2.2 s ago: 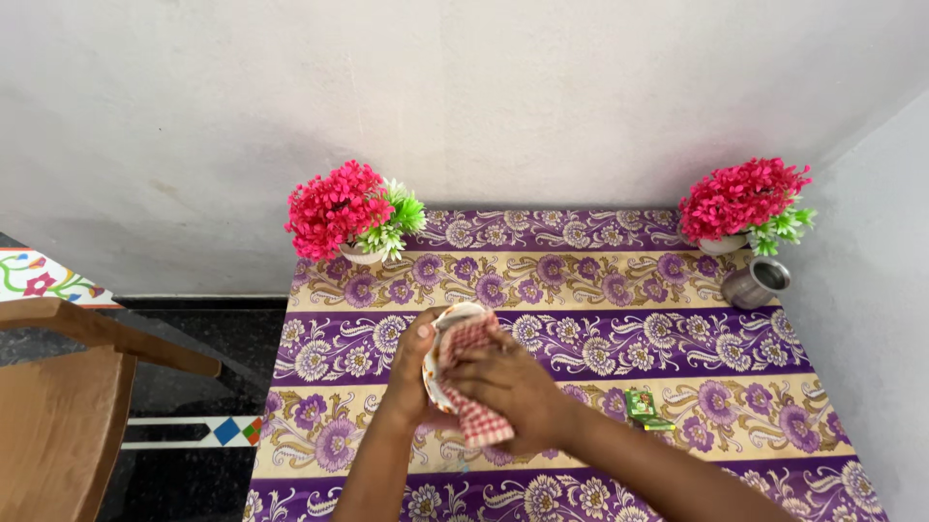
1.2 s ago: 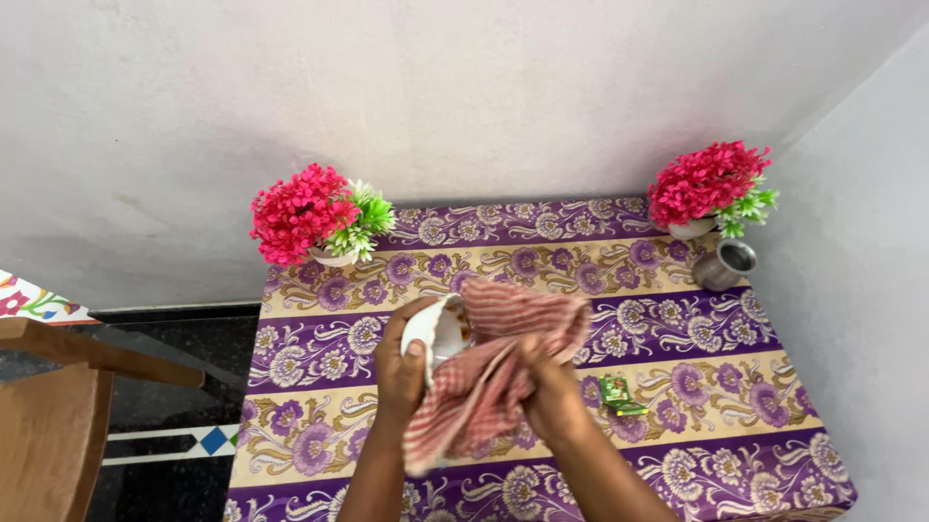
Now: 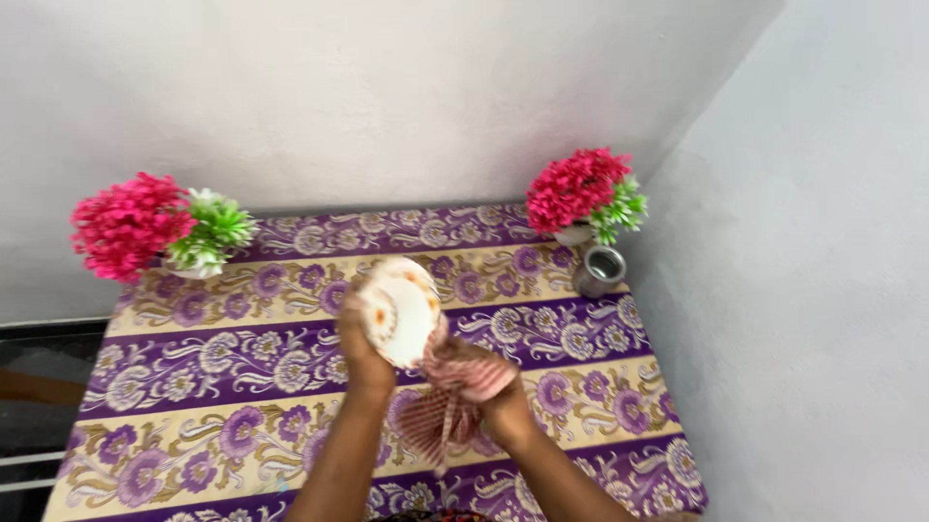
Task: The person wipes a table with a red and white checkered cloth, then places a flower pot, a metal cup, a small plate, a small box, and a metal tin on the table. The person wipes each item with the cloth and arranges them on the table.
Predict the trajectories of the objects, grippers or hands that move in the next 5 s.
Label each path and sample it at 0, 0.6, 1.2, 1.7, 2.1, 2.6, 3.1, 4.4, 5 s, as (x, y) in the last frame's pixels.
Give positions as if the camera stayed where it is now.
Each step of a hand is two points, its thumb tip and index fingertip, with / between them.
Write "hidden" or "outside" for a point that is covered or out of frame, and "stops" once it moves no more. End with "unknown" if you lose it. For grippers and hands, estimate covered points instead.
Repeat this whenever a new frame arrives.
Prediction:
small white bowl with orange pattern: (398, 312) (452, 309) (537, 344) (590, 323) (573, 301) (601, 305) (613, 313) stops
red and white checkered cloth: (456, 394) (443, 413) (414, 379) (414, 379) (414, 379) (414, 379) (414, 379) (423, 394) (420, 362)
strip of green sachets: (489, 405) (489, 405) (489, 405) (489, 405) (489, 405) (489, 405) (489, 405) (367, 363) (219, 350)
left hand: (346, 300)/(373, 272) (419, 316)/(435, 292) (501, 338)/(507, 334) (502, 405)/(477, 356) (498, 431)/(471, 362) (494, 436)/(475, 362) (494, 431)/(474, 365) (352, 354)/(365, 346) (188, 345)/(217, 337)
right hand: (452, 376)/(447, 347) (470, 371)/(482, 340) (553, 365)/(556, 360) (600, 346)/(602, 346) (588, 321)/(593, 320) (616, 327)/(621, 327) (635, 331)/(646, 331) (419, 389)/(432, 345) (417, 363)/(416, 345)

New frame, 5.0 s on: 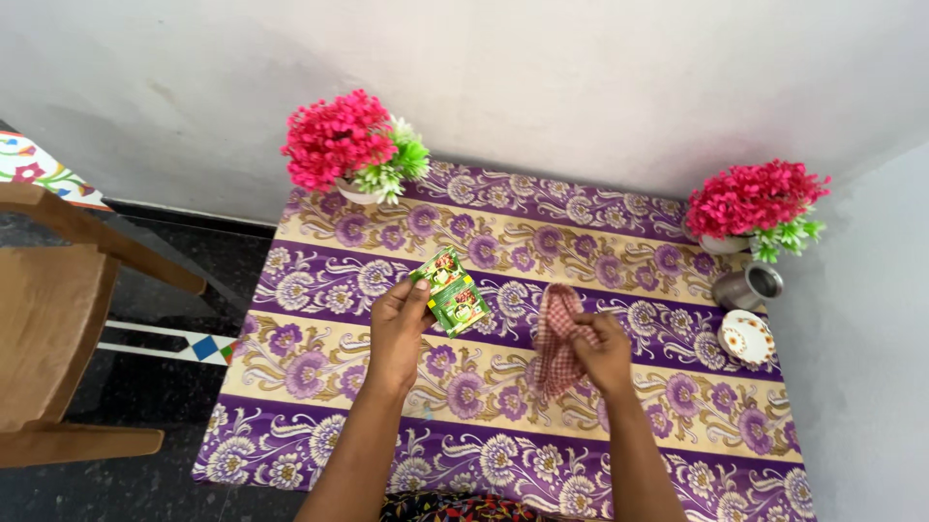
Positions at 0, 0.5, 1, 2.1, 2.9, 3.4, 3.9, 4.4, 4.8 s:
red and white checkered cloth: (560, 339) (514, 299) (486, 294) (416, 298) (447, 321) (439, 365) (424, 359) (472, 333) (419, 331)
strip of green sachets: (450, 293) (411, 285) (397, 286) (400, 275) (423, 282) (402, 309) (378, 291) (404, 288) (401, 275)
left hand: (423, 282)/(442, 279) (384, 274)/(405, 273) (368, 276)/(389, 276) (392, 286)/(415, 289) (387, 283)/(401, 266) (371, 276)/(417, 261) (328, 267)/(378, 233) (361, 260)/(410, 239) (364, 261)/(408, 232)
right hand: (574, 342)/(574, 325) (554, 276)/(550, 276) (529, 252)/(530, 252) (417, 287)/(429, 265) (423, 314)/(437, 293) (447, 287)/(472, 261) (444, 340)/(427, 309) (488, 273)/(490, 269) (417, 340)/(417, 316)

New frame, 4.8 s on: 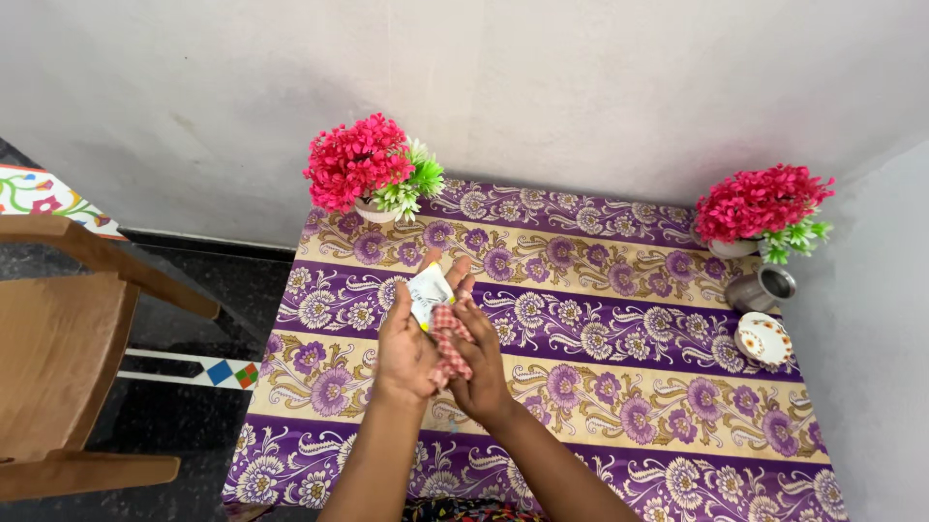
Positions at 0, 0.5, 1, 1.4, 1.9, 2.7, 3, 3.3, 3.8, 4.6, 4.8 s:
red and white checkered cloth: (447, 348) (456, 399) (486, 380) (457, 327) (430, 386) (489, 387) stops
strip of green sachets: (430, 294) (450, 343) (422, 329) (436, 342) (411, 302) (442, 327) (474, 291) (485, 288) (468, 301) (479, 314) (479, 320)
left hand: (393, 282)/(434, 252) (379, 286)/(403, 301) (419, 302)/(418, 262) (417, 293)/(448, 272) (375, 291)/(409, 254) (414, 290)/(454, 282) (432, 295)/(433, 280) (446, 305)/(450, 301) (466, 318)/(459, 307) (456, 312)/(462, 311) (455, 311)/(463, 312)
right hand: (446, 358)/(445, 333) (470, 370)/(474, 329) (470, 393)/(460, 361) (437, 315)/(455, 261) (431, 400)/(424, 367) (483, 334)/(485, 303) (485, 318)/(487, 291) (491, 320)/(495, 302) (504, 315)/(509, 289) (506, 313)/(507, 293) (506, 316)/(505, 298)

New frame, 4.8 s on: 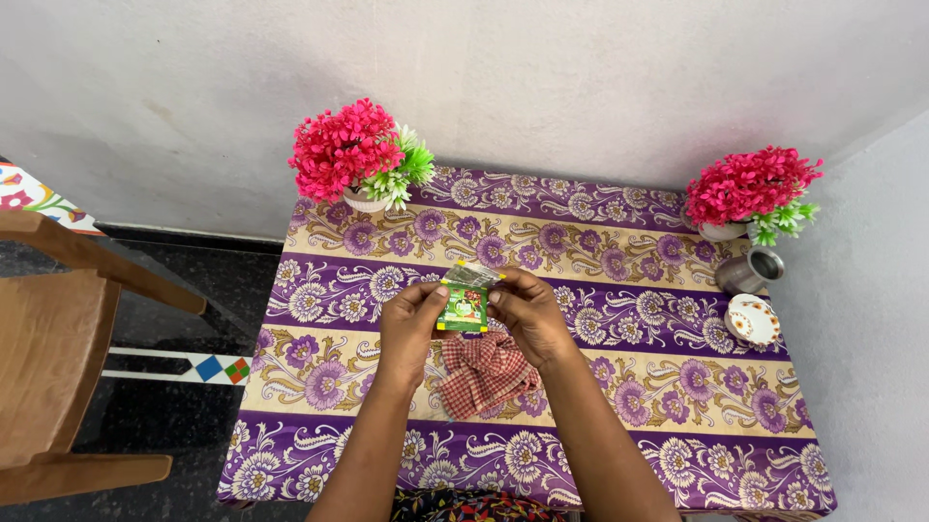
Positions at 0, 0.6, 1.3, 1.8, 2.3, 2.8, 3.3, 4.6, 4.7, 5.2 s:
strip of green sachets: (466, 299) (471, 306) (526, 310) (623, 310) (763, 311) (742, 328) (741, 327) (752, 327) stops
left hand: (442, 289)/(450, 290) (444, 286)/(457, 289) (515, 294)/(517, 284) (620, 289)/(617, 290) (674, 310)/(662, 290) (660, 328)/(657, 313) (653, 328)/(649, 316) (645, 336)/(698, 328) (655, 355)/(709, 349) (815, 512)/outside
right hand: (493, 295)/(493, 277) (500, 306)/(491, 298) (549, 298)/(544, 295) (640, 295)/(632, 294) (768, 319)/(774, 315) (749, 330)/(760, 332) (753, 330)/(764, 326) (847, 439)/(820, 385) (858, 471)/(834, 415) outside

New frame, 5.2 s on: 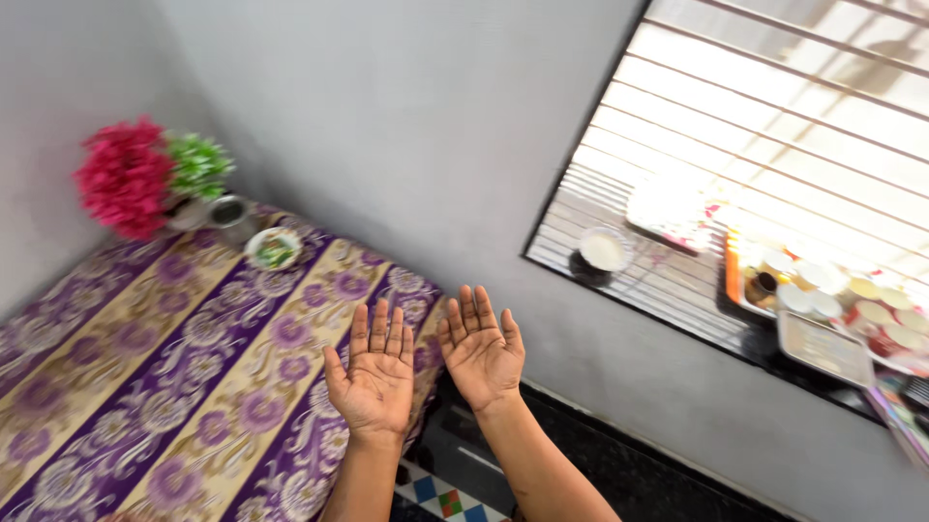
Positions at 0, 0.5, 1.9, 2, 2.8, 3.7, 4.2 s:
blue-rimmed bowl with white contents: (604, 249) (604, 249) (520, 278) (490, 280) (353, 283) (338, 281) (338, 281)
left hand: (325, 346)/(364, 306) (557, 290)/(585, 272) (432, 322)/(441, 313) (402, 329)/(412, 319) (299, 322)/(309, 316) (268, 313)/(277, 307) (310, 335)/(320, 334)
right hand: (505, 309)/(480, 291) (705, 298)/(691, 281) (546, 280)/(532, 278) (513, 282)/(501, 283) (374, 276)/(369, 281) (371, 260)/(370, 254) (430, 270)/(427, 280)

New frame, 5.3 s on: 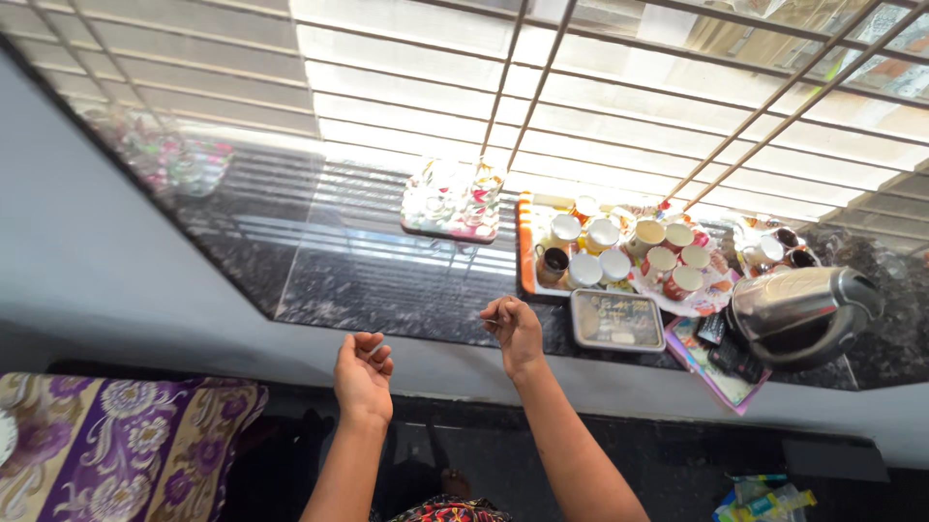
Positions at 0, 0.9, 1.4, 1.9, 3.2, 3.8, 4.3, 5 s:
dark rectangular box with printed lid: (617, 320) (617, 320) (608, 318) (576, 307) outside outside outside outside
left hand: (348, 338)/(366, 338) (437, 324)/(383, 281) (431, 319)/(387, 284) (483, 340)/(462, 307) outside outside outside outside
right hand: (508, 304)/(507, 319) (481, 267)/(496, 230) (621, 354)/(611, 283) (588, 348)/(582, 276) outside outside outside outside

